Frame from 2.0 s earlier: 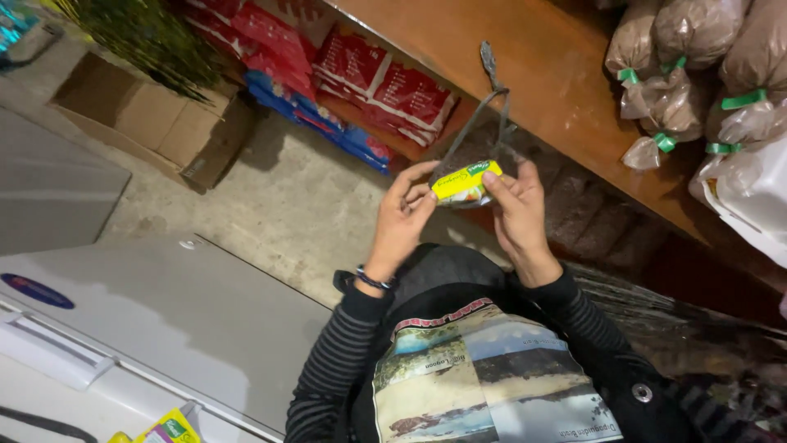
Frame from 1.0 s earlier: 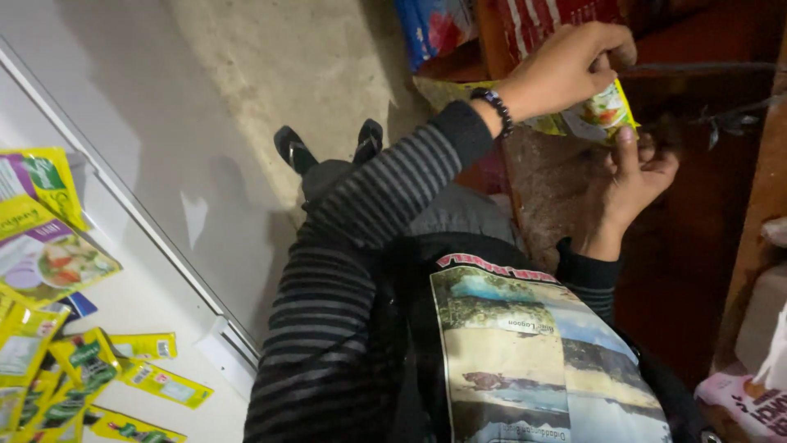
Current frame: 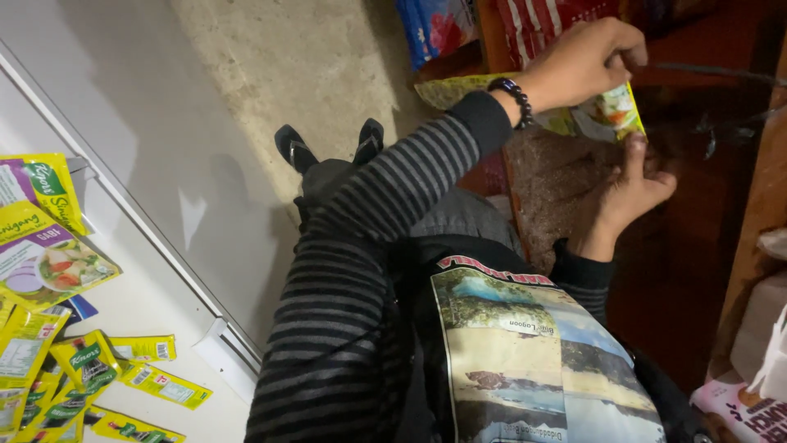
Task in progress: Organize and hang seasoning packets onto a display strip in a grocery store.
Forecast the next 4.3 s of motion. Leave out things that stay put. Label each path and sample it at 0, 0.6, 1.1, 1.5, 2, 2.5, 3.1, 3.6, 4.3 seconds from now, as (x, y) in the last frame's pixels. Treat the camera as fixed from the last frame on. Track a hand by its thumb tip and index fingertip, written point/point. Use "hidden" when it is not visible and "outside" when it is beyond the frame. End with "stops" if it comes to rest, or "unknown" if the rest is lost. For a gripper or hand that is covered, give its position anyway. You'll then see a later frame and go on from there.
yellow seasoning packet strip: (578, 114) (577, 110) (571, 105) (573, 108) (525, 86) stops
yellow seasoning packet strip: (31, 185) (31, 185) (31, 185) (31, 185) (31, 185) (31, 185) (31, 185) outside outside
single yellow seasoning packet: (52, 258) (52, 258) (52, 258) (52, 258) (52, 258) (52, 258) outside outside hidden
left hand: (627, 59)/(643, 57) (614, 64)/(630, 62) (615, 71)/(615, 61) (607, 84)/(616, 65) (429, 125)/(426, 111) (96, 220)/(63, 202) (13, 316)/outside outside outside
right hand: (637, 131)/(637, 151) (628, 125)/(634, 119) (621, 124)/(627, 118) (609, 118)/(615, 115) (489, 154)/(495, 142) (151, 119)/(131, 95) outside outside outside

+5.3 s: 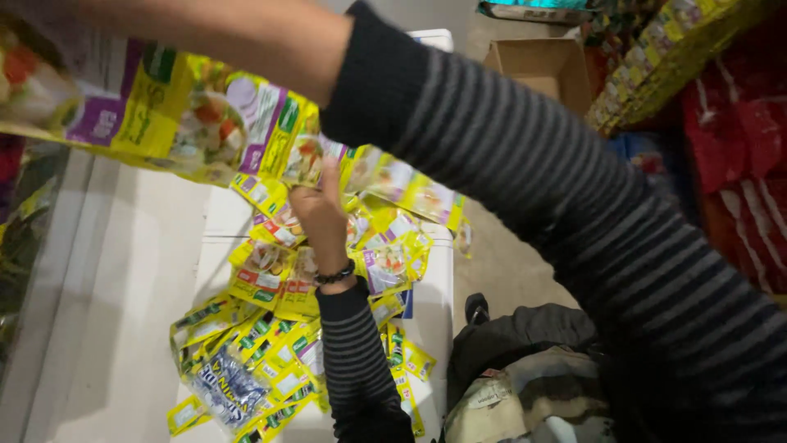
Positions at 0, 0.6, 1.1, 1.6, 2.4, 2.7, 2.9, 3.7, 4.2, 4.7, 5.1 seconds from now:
yellow seasoning packet strip: (252, 129) (533, 179) (569, 228) (663, 279) (781, 355) outside outside outside outside outside outside
left hand: (328, 163)/(334, 175) (413, 130)/(484, 104) (557, 161)/(557, 128) (666, 274)/(680, 257) (781, 357)/outside outside outside outside outside outside outside
right hand: outside/(62, 11) (697, 108)/(691, 111) (618, 325)/(607, 316) (699, 306)/(702, 278) outside outside outside outside outside outside outside

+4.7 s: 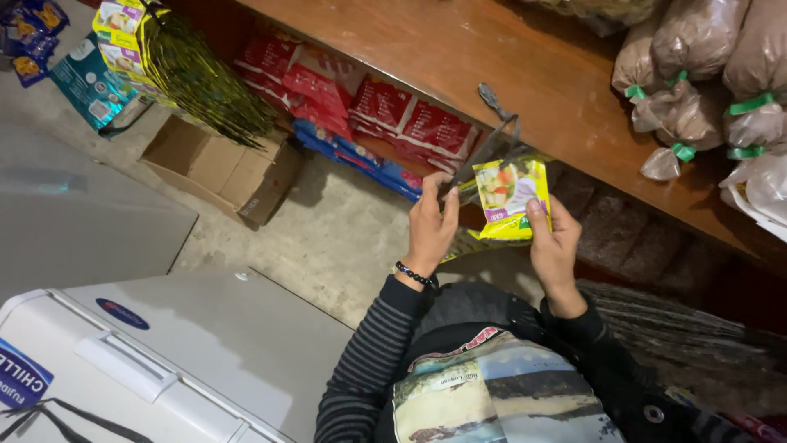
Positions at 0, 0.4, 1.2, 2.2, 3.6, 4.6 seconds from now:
yellow seasoning packet strip: (510, 201) (498, 202) (474, 173) (469, 194) (491, 220) (494, 217)
black hanging cord loop: (486, 148) (482, 148) (482, 159) (475, 146) (464, 158) (471, 147)
left hand: (454, 190)/(447, 177) (453, 188)/(446, 173) (454, 217)/(443, 179) (442, 179)/(451, 166) (427, 179)/(431, 171) (436, 183)/(451, 168)
right hand: (532, 203)/(521, 195) (516, 207)/(515, 193) (487, 164)/(482, 164) (467, 259)/(461, 250) (526, 238)/(528, 224) (523, 227)/(523, 213)

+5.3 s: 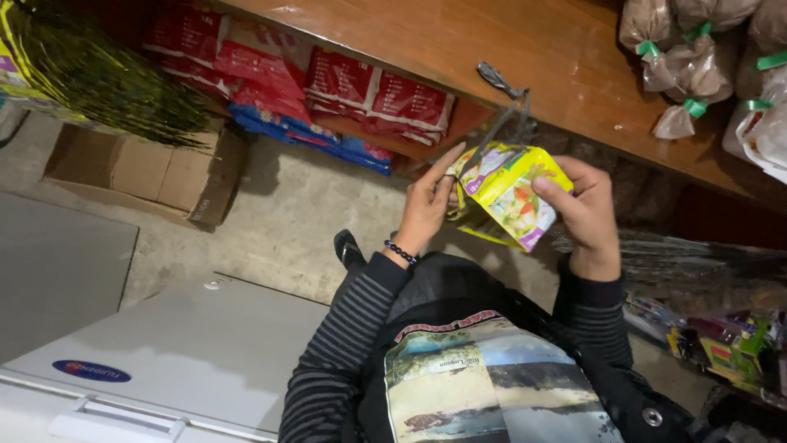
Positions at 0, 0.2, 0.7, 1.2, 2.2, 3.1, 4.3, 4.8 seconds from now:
yellow seasoning packet strip: (510, 194) (505, 193) (496, 185) (474, 181) (530, 195) (524, 193) (525, 179) (520, 171)
black hanging cord loop: (492, 135) (493, 137) (497, 132) (494, 127) (506, 110) (509, 106) (493, 123) (495, 125)
left hand: (451, 180)/(460, 148) (451, 177)/(460, 144) (453, 179)/(461, 144) (451, 169)/(462, 152) (457, 156)/(469, 138) (468, 148)/(474, 130) (463, 173)/(451, 148) (470, 184)/(463, 148)
right hand: (534, 185)/(527, 170) (526, 184)/(521, 171) (508, 163)/(511, 161) (470, 222)/(463, 205) (562, 213)/(552, 187) (560, 214)/(540, 187) (540, 191)/(534, 165) (523, 151)/(517, 147)

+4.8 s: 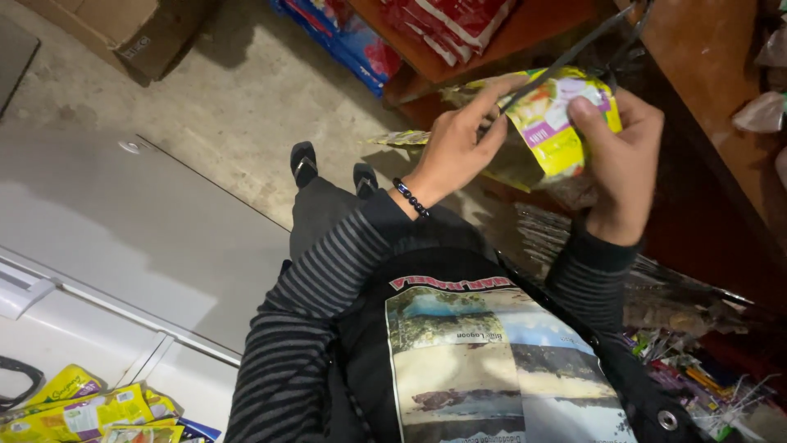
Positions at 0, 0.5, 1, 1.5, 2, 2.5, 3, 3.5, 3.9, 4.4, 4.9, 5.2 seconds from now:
yellow seasoning packet strip: (559, 127) (534, 108) (528, 127) (557, 132) (566, 116) (543, 96) (523, 102) (546, 138) (566, 126) (557, 119) (543, 105) (526, 99)
black hanging cord loop: (568, 58) (564, 60) (552, 55) (556, 53) (557, 57) (563, 46) (573, 43) (571, 43) (575, 37) (573, 41) (568, 39) (566, 39)
left hand: (505, 121)/(519, 73) (501, 116)/(503, 94) (492, 102)/(497, 76) (493, 111)/(498, 81) (504, 116)/(507, 83) (496, 110)/(509, 78) (489, 103)/(504, 80) (493, 108)/(504, 74) (501, 109)/(513, 73) (502, 111)/(513, 74) (495, 102)/(506, 76) (495, 98)/(505, 74)
right hand: (576, 104)/(568, 99) (552, 96)/(563, 104) (515, 172)/(527, 145) (579, 157)/(582, 125) (592, 118)/(627, 84) (557, 104)/(606, 71) (489, 138)/(503, 109) (563, 169)/(567, 156) (589, 131)/(594, 108) (585, 109)/(613, 88) (576, 87)/(600, 77) (516, 135)/(527, 102)

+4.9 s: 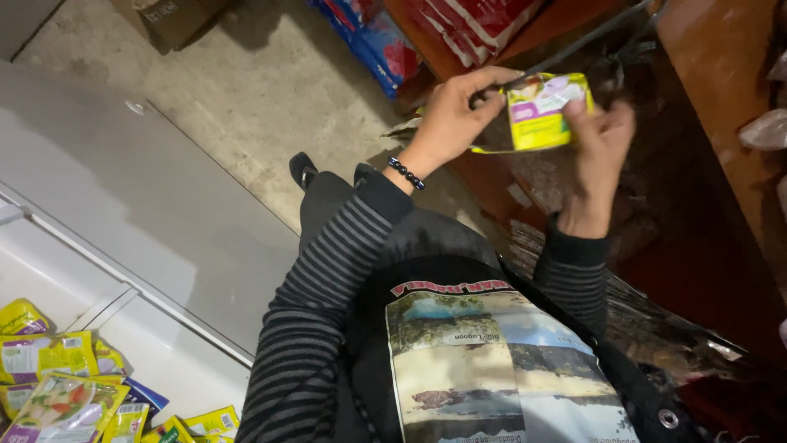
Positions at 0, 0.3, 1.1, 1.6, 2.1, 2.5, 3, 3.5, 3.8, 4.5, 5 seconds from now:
yellow seasoning packet strip: (547, 113) (531, 106) (567, 124) (566, 120) (595, 142) (598, 139) (574, 129) (570, 128) (581, 127) (582, 123) (563, 112)
black hanging cord loop: (578, 44) (577, 45) (595, 37) (594, 39) (605, 59) (625, 51) (616, 39) (617, 42) (612, 37) (604, 44) (605, 45)
left hand: (501, 98)/(515, 74) (501, 94)/(514, 74) (512, 109)/(527, 74) (510, 107)/(520, 66) (530, 128)/(535, 86) (541, 133)/(553, 85) (522, 128)/(540, 77) (524, 122)/(541, 79) (521, 118)/(533, 69) (521, 116)/(529, 79) (518, 116)/(535, 76)
right hand: (581, 98)/(605, 94) (518, 139)/(532, 109) (588, 114)/(593, 91) (595, 104)/(623, 103) (619, 117)/(611, 103) (621, 106)/(616, 96) (589, 103)/(580, 94) (583, 95)/(576, 83) (609, 95)/(616, 87) (606, 92)/(642, 95) (606, 81)/(627, 99)

